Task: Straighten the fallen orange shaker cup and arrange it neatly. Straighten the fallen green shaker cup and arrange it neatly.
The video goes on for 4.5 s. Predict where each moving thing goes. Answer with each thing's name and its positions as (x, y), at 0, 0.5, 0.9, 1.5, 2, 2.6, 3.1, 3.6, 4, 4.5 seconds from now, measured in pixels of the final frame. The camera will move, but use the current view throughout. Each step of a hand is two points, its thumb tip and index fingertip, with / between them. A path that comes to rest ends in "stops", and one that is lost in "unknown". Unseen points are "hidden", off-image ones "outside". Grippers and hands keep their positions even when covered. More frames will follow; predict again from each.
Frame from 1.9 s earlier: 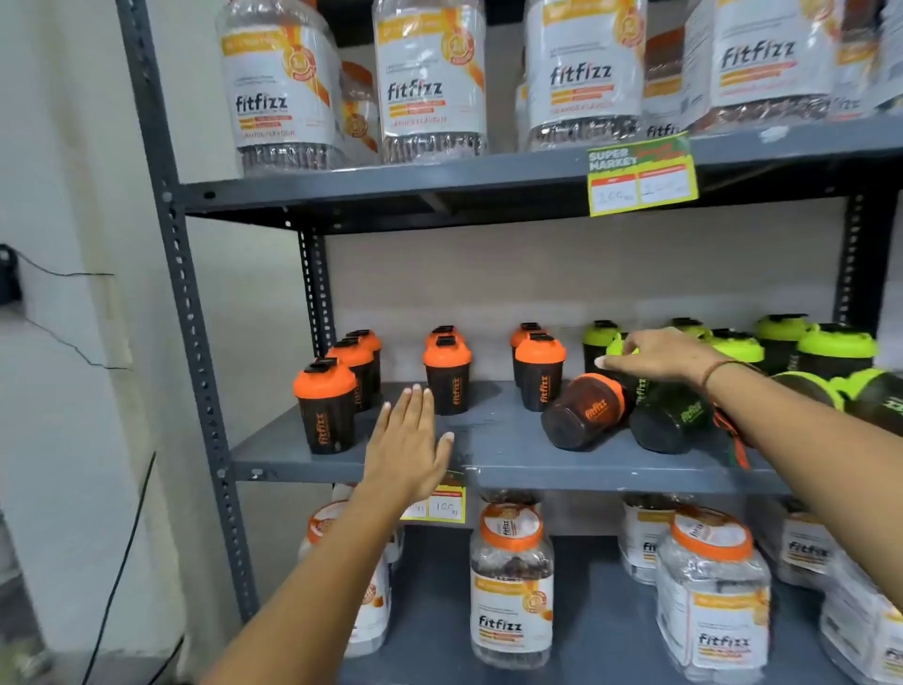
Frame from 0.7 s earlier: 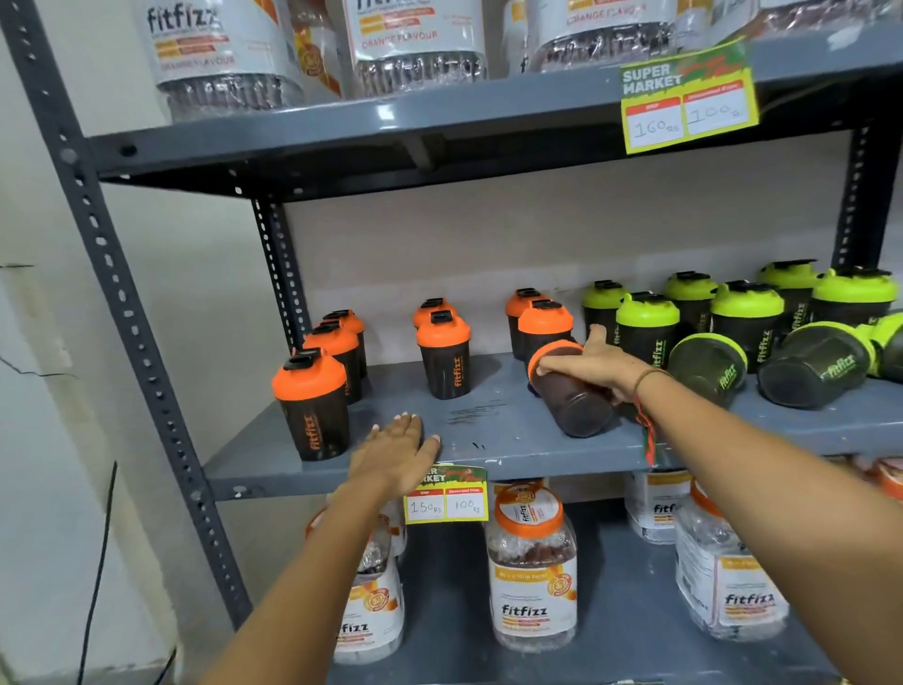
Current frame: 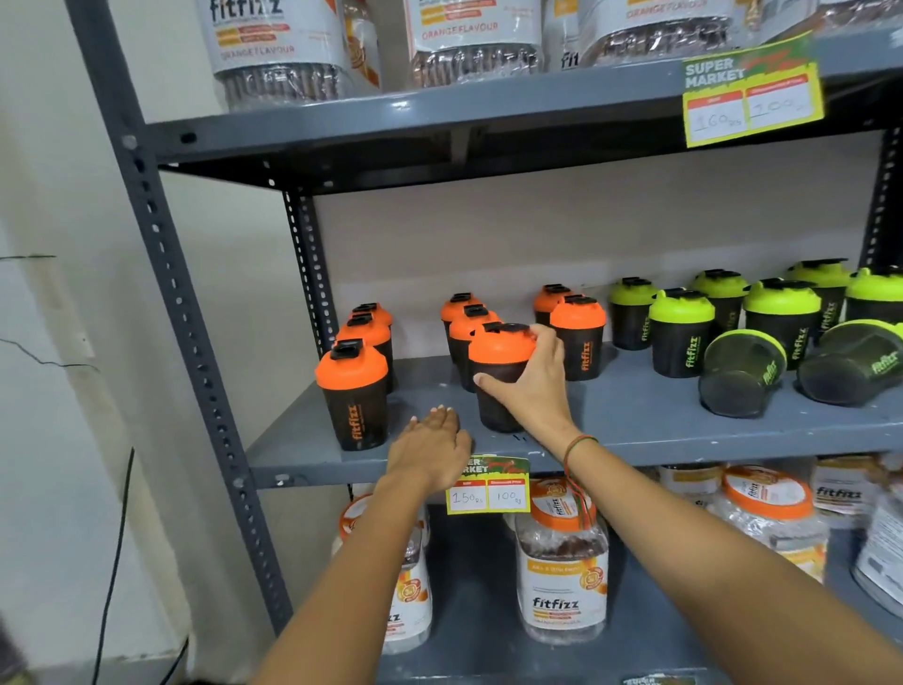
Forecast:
green-lidded shaker cup: (741, 373) (741, 373) (741, 373) (725, 377) (741, 356) (725, 351) (729, 358) stops
green-lidded shaker cup: (851, 363) (851, 363) (851, 363) (851, 363) (851, 363) (851, 363) (850, 367) (830, 367) (881, 319) (833, 345)
left hand: (462, 429)/(450, 406) (464, 430)/(452, 407) (497, 389)/(470, 341) (631, 411)/(604, 398) (631, 408)/(607, 404) (632, 409)/(607, 399) (627, 410)/(602, 392) (619, 409)/(601, 390) (624, 408)/(604, 387) (626, 408)/(607, 386)
right hand: (477, 379)/(525, 333) (476, 383)/(540, 331) (625, 344)/(662, 319) (696, 349)/(740, 331) (704, 348)/(752, 309) (700, 382)/(726, 324) (864, 330)/outside (814, 334)/(890, 326) (841, 335)/outside (800, 367)/(870, 327)

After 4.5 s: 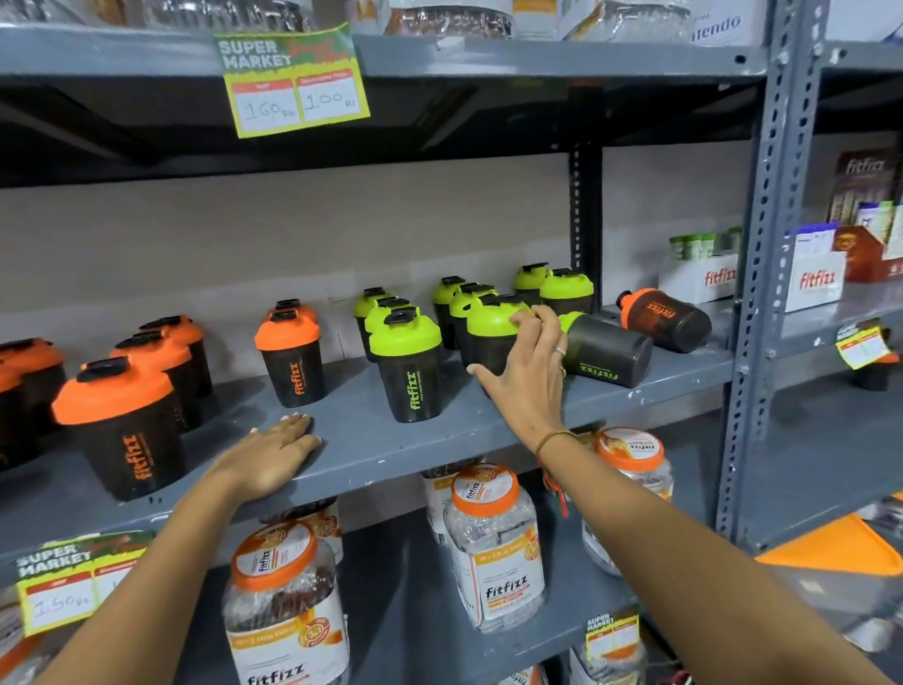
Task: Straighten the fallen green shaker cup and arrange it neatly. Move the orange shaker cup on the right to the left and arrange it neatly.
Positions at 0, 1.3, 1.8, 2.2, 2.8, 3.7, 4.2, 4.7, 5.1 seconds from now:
green-lidded shaker cup: (604, 350) (598, 324) (589, 329) stops
orange-lidded shaker cup: (665, 319) (665, 319) (665, 319) (662, 322) (661, 294) (356, 257) (293, 387) (285, 396) (285, 395)
left hand: (314, 434)/(310, 410) (308, 434)/(308, 407) (308, 436)/(309, 409) (298, 439)/(303, 404) (308, 436)/(305, 406) (251, 464)/(252, 454) (252, 463)/(252, 435) (252, 463)/(250, 434) (298, 439)/(237, 400)
right hand: (471, 368)/(515, 324) (592, 332)/(591, 296) (613, 281)/(615, 266) (634, 299)/(660, 286) (637, 304)/(680, 295) (311, 262)/(383, 216) (245, 410)/(308, 344) (243, 422)/(322, 339) (384, 391)/(444, 320)

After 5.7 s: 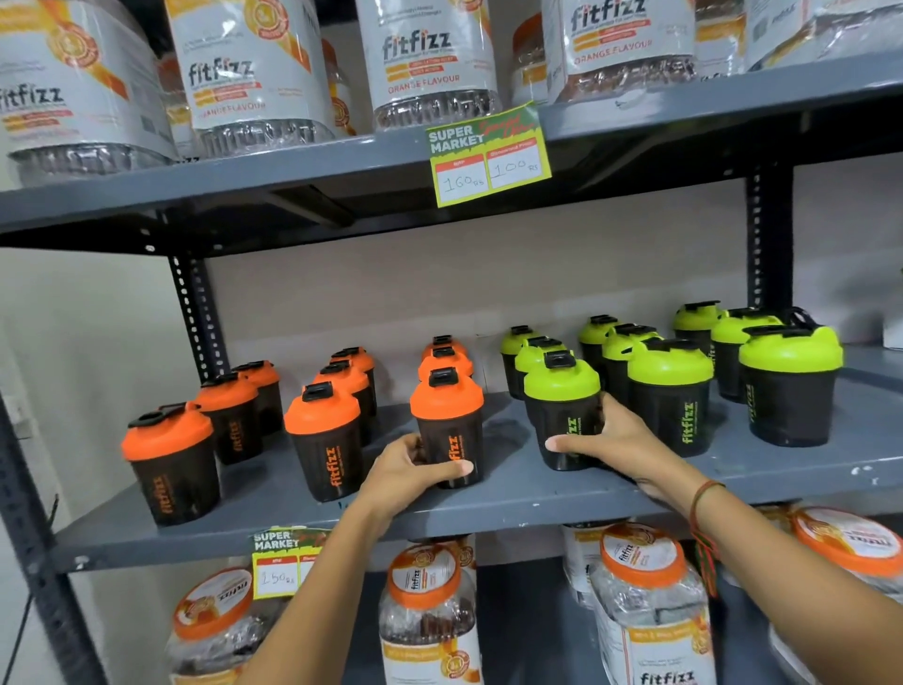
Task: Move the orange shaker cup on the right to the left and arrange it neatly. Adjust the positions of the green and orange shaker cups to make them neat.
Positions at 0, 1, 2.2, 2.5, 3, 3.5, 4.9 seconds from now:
green-lidded shaker cup: (564, 412) (572, 416) (583, 420) stops
green-lidded shaker cup: (672, 398) (672, 398) (673, 392) (694, 394) stops
green-lidded shaker cup: (790, 384) (790, 384) (801, 383) (817, 383) (837, 381) stops
left hand: (474, 468)/(446, 442) (459, 454)/(410, 415) (742, 404)/(635, 392) (759, 419)/(678, 394) (771, 412)/(684, 403) (763, 414)/(675, 403) (639, 297)/(625, 286)
right hand: (545, 447)/(567, 404) (562, 451)/(583, 401) (782, 411)/(808, 374) (802, 412)/(819, 364) (846, 415)/(819, 366) (850, 419)/(823, 368) (784, 302)/(778, 291)

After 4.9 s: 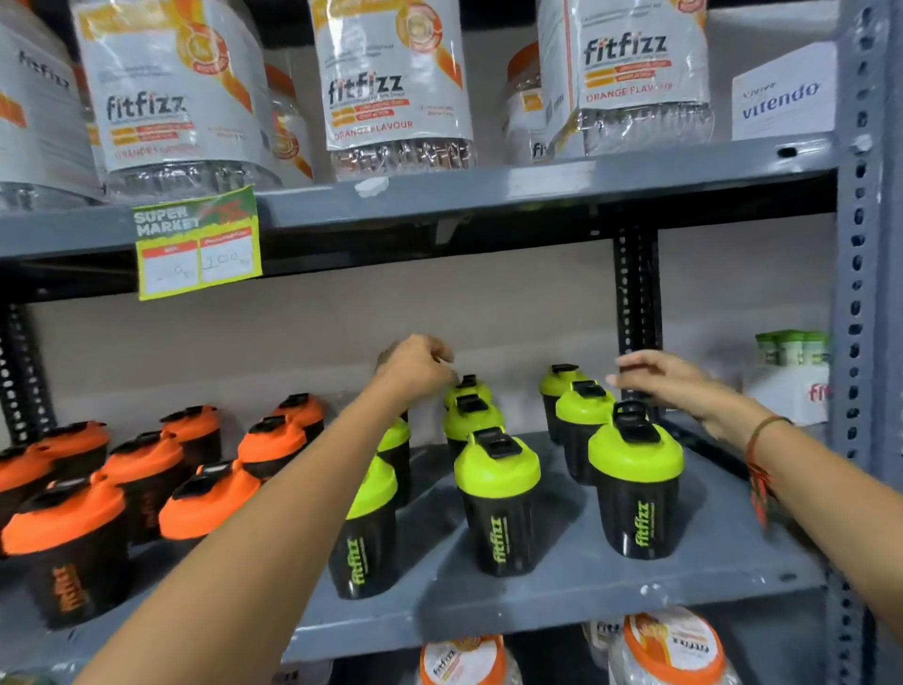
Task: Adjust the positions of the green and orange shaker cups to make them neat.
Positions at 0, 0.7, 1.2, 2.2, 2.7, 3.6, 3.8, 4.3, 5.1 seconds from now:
orange-lidded shaker cup: (69, 554) (69, 554) (69, 554) (69, 554) (69, 554) (69, 554) (69, 554) (75, 550) (18, 576)
green-lidded shaker cup: (365, 534) (365, 534) (365, 534) (365, 534) (371, 518) (379, 517) stops
orange-lidded shaker cup: (206, 511) (206, 511) (206, 511) (206, 511) (231, 533) (218, 531) stops
left hand: (458, 377)/(452, 362) (486, 431)/(474, 396) (495, 429)/(481, 387) (161, 544)/(154, 477) (223, 590)/(208, 533) outside outside outside outside
right hand: (609, 386)/(611, 370) (581, 431)/(574, 388) (583, 414)/(579, 371) (244, 569)/(398, 460) (323, 572)/(389, 513) (89, 545)/(147, 469) outside/(79, 488) (36, 604)/(108, 524) outside/(74, 549)

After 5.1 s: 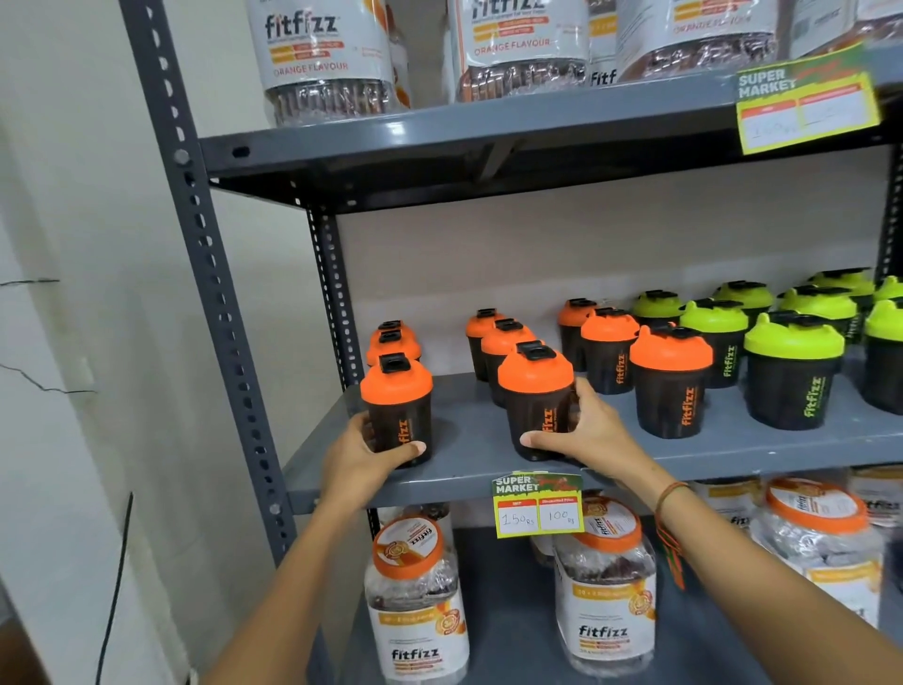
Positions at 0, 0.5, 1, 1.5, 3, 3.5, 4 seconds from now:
orange-lidded shaker cup: (610, 350) (610, 350) (610, 350) (610, 350) (610, 350) (610, 330) (606, 331)
left hand: (424, 446)/(384, 415) (426, 441)/(376, 410) (368, 325)/(349, 304) (407, 366)/(405, 345) (624, 286)/(601, 270) (644, 332)/(608, 308) (637, 333)/(600, 304)
right hand: (522, 440)/(551, 390) (520, 429)/(550, 371) (530, 309)/(537, 284) (503, 361)/(504, 318) (718, 293)/(713, 276) (711, 335)/(686, 298) (704, 330)/(685, 293)

